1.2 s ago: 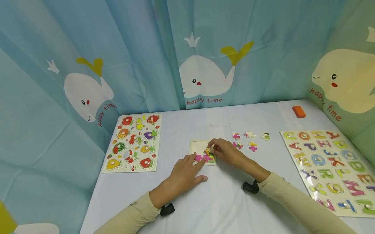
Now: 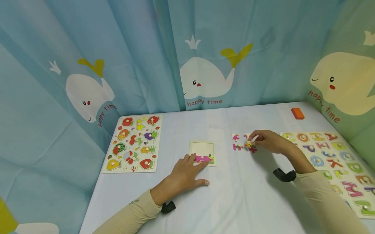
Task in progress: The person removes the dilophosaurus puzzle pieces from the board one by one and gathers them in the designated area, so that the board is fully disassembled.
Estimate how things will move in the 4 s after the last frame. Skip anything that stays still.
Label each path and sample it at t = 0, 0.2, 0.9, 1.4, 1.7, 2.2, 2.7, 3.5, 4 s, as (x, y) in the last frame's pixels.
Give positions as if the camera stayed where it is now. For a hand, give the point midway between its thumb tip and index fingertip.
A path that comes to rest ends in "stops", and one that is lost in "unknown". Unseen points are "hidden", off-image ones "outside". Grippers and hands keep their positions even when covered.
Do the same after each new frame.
yellow and green jigsaw piece: (249, 144) (264, 147) (269, 151) stops
pink jigsaw corner piece with green edge: (197, 159) (197, 159) (197, 159) (197, 159) (197, 159) (195, 158) (195, 158) (195, 157) (203, 150)
left hand: (216, 172) (216, 172) (214, 171) (203, 169) (200, 169) stops
right hand: (257, 142) (273, 144) (276, 147) (241, 145) (216, 151) (203, 158) (204, 159) (203, 157) (212, 147)

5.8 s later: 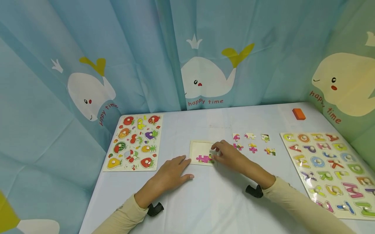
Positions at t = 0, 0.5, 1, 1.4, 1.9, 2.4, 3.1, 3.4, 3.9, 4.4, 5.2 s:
pink jigsaw edge piece: (203, 159) (202, 159) (202, 159) (202, 157) (221, 145) (254, 153) (255, 160) stops
right hand: (220, 154) (211, 159) (211, 159) (211, 158) (231, 145) (262, 154) (263, 159) (264, 158) (257, 154) (222, 155) (217, 159)

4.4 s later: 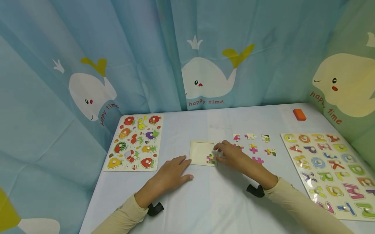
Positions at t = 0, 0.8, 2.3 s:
green and pink jigsaw corner piece: (210, 159) (210, 158) (271, 159)
right hand: (223, 155) (217, 159) (277, 156)

